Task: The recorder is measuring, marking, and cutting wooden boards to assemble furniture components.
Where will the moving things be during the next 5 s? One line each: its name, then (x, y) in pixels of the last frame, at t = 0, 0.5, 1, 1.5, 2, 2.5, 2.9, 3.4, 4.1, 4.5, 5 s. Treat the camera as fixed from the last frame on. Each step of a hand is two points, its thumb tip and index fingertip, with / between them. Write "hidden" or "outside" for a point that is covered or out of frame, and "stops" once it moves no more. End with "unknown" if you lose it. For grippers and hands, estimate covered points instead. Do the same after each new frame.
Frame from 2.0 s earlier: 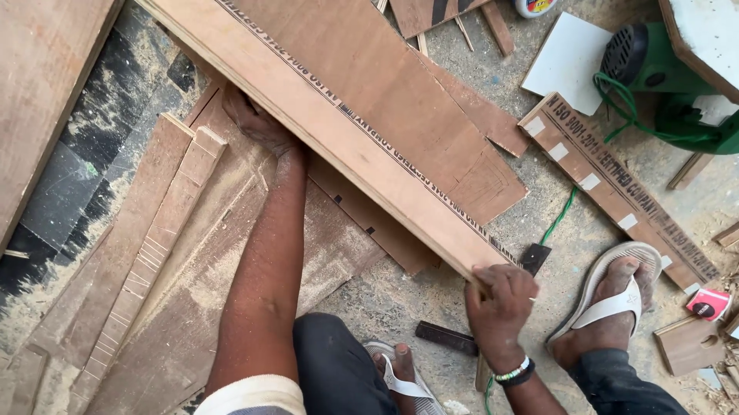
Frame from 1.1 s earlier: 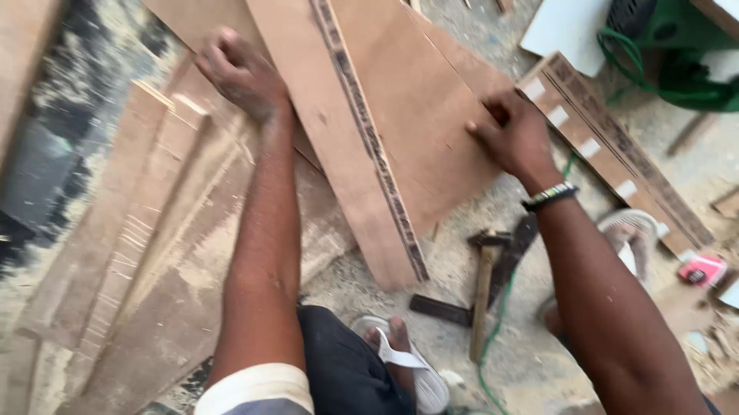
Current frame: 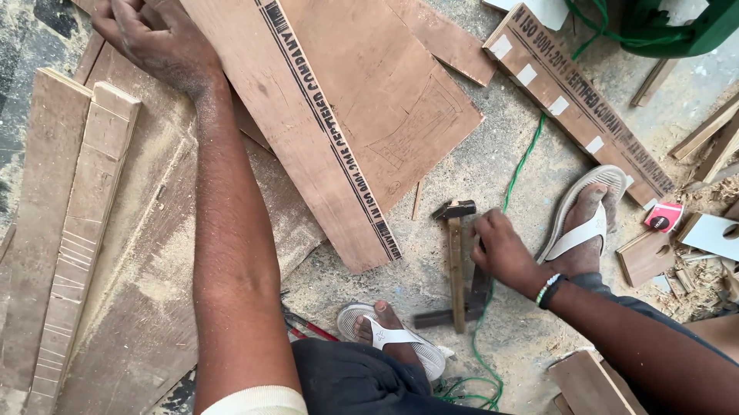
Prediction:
narrow plywood plank with printed edge: (283, 92) (283, 92) (252, 76) (276, 59) (239, 20) (273, 53) (272, 80) (279, 80) (277, 82) (263, 81) (267, 87)
hammer with wooden handle: (456, 259) (455, 289) (445, 296) stops
black metal try square: (480, 282) (474, 309) stops
left hand: outside/(152, 4) outside outside (184, 12)/outside (189, 8)/outside (166, 7)/outside (177, 33)/(118, 9) (171, 35)/(119, 10) (159, 29)/(108, 5) outside outside
right hand: (476, 248)/(476, 232) (436, 270)/(433, 217) (361, 230)/(373, 235) (433, 176)/(445, 182) (419, 152)/(426, 158) (407, 161)/(419, 170) (417, 172)/(423, 175) (418, 164)/(420, 171) (415, 163)/(417, 172) stops

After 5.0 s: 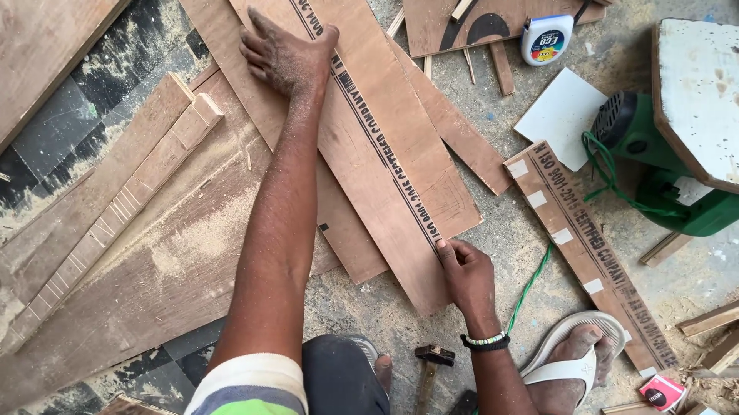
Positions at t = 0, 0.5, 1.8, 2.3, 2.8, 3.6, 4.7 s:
narrow plywood plank with printed edge: (344, 138) (347, 138) (353, 144) (348, 135) (347, 121) (348, 111) (348, 111)
green circular saw with wooden base: (670, 138) (670, 138) (670, 138) (670, 138) (670, 138) (670, 138) (603, 152)
left hand: (328, 35)/(245, 10) (330, 32)/(245, 12) (341, 33)/(261, 24) (338, 32)/(255, 13) (318, 43)/(265, 18) (319, 26)/outside (321, 46)/(263, 23)
right hand: (438, 244)/(441, 247) (438, 246)/(442, 248) (441, 240)/(441, 246) (443, 240)/(444, 245) (447, 240)/(450, 242) (703, 264)/(647, 235) (643, 246)/(634, 220)

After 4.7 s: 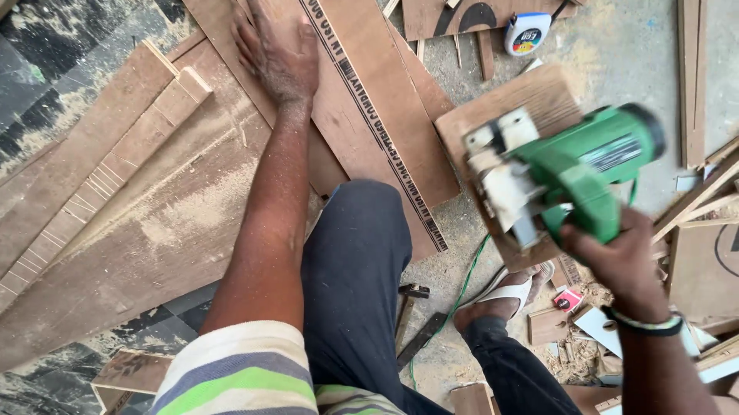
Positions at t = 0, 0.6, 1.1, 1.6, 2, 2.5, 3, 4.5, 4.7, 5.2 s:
green circular saw with wooden base: (554, 173) (521, 222) (511, 209) (494, 168) (478, 125) (444, 59) outside outside outside (572, 28)
left hand: (305, 20)/outside (309, 16)/outside (306, 12)/outside (305, 21)/outside (302, 15)/outside (300, 13)/outside (301, 12)/outside (298, 7)/outside (296, 7)/outside (305, 6)/outside
right hand: (569, 231)/(566, 210) (546, 282)/(516, 274) (534, 267)/(507, 262) (516, 223)/(489, 225) (499, 181)/(471, 191) (468, 107)/(440, 127) (427, 10)/(406, 50) outside outside (659, 51)/(625, 61)

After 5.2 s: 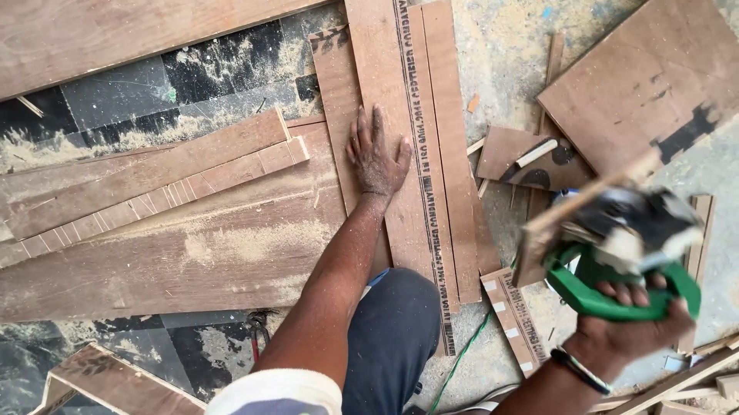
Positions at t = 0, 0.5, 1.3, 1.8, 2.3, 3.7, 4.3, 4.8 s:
narrow plywood plank with printed edge: (402, 156) (402, 156) (402, 156) (402, 156) (420, 205) (225, 236) stops
wide plywood board with one white face: (346, 144) (346, 144) (346, 144) (346, 144) (346, 144) (346, 144) (432, 270) (376, 235)
green circular saw with wooden base: (612, 242) (653, 365) (629, 376) stops
long thin plywood strip: (453, 150) (453, 150) (453, 150) (435, 286) (579, 335) (603, 282) (566, 293) (566, 293)
left hand: (406, 141)/(373, 104) (411, 136)/(381, 106) (402, 146)/(368, 117) (450, 262)/(389, 217) (439, 262)/(394, 213) (384, 297)/(353, 256) (419, 300)/(375, 242) (347, 259)/(342, 253)
right hand: (679, 295)/(652, 290) outside/(639, 401) (463, 253)/(480, 244) (457, 254)/(470, 253) (598, 289)/(616, 277) (567, 298)/(601, 292) (488, 368)/(502, 337) outside

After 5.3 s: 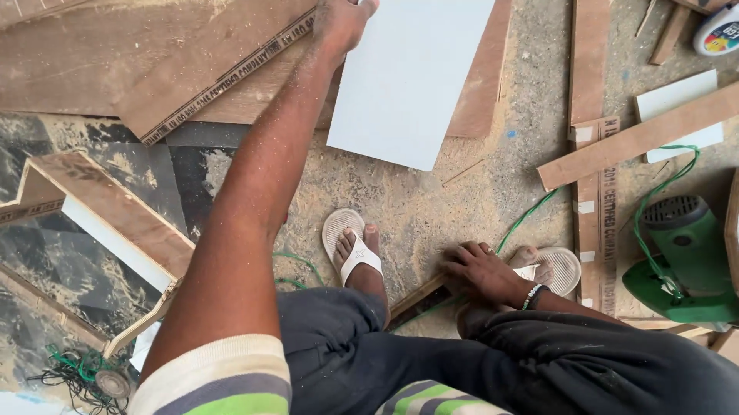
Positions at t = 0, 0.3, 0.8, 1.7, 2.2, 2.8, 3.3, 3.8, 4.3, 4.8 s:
wide plywood board with one white face: (410, 63) (414, 73) (412, 79) outside outside outside outside outside (726, 10) (564, 35)
hammer with wooden handle: (425, 294) (431, 296) (480, 240) (575, 141) (565, 153) stops
black metal try square: (421, 308) (421, 308) (421, 308) (454, 304) (434, 276) (474, 177) (697, 167) (691, 162) (664, 189) (610, 218)
left hand: (376, 0)/(367, 12) (388, 12)/(365, 5) (376, 34)/(353, 26) (447, 308)/(451, 296) (449, 255)/(445, 251) (452, 96)/(446, 105) (384, 46)/(345, 41) (608, 91)/(638, 11) (694, 6)/outside unknown
right hand: (460, 285)/(441, 267) (470, 278)/(453, 264) (522, 209)/(516, 197) (575, 139)/(577, 133) (496, 213)/(480, 199) (480, 195)/(464, 200) (668, 179)/(642, 171) (653, 193)/(643, 189) (624, 210)/(611, 221) (630, 210)/(610, 214)

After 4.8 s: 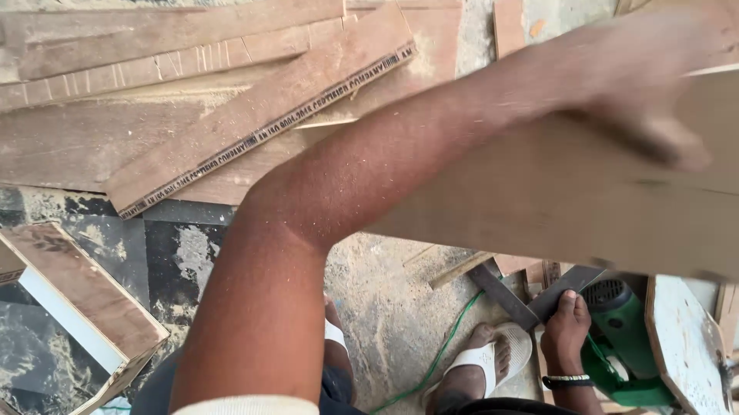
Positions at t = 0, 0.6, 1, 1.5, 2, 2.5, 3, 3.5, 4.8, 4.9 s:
wide plywood board with one white face: (489, 143) (396, 149) (338, 97) (379, 160) (374, 137) stops
hammer with wooden handle: (462, 269) (462, 269) (462, 269) (462, 269) (462, 269) (508, 206) (487, 233) (689, 220) (654, 232) (654, 232)
black metal try square: (552, 300) (624, 252) (617, 234) (539, 210) (496, 188) (452, 144) (469, 137) (487, 133) (495, 140) (495, 140)
right hand: (570, 292)/(554, 295) (624, 269)/(600, 273) (624, 243)/(597, 253) (544, 228)/(528, 239) (499, 207)/(488, 218) (482, 228)/(539, 196) (514, 229)/(519, 202) (628, 239)/(633, 231) (500, 196)/(483, 206) (502, 196)/(484, 204)

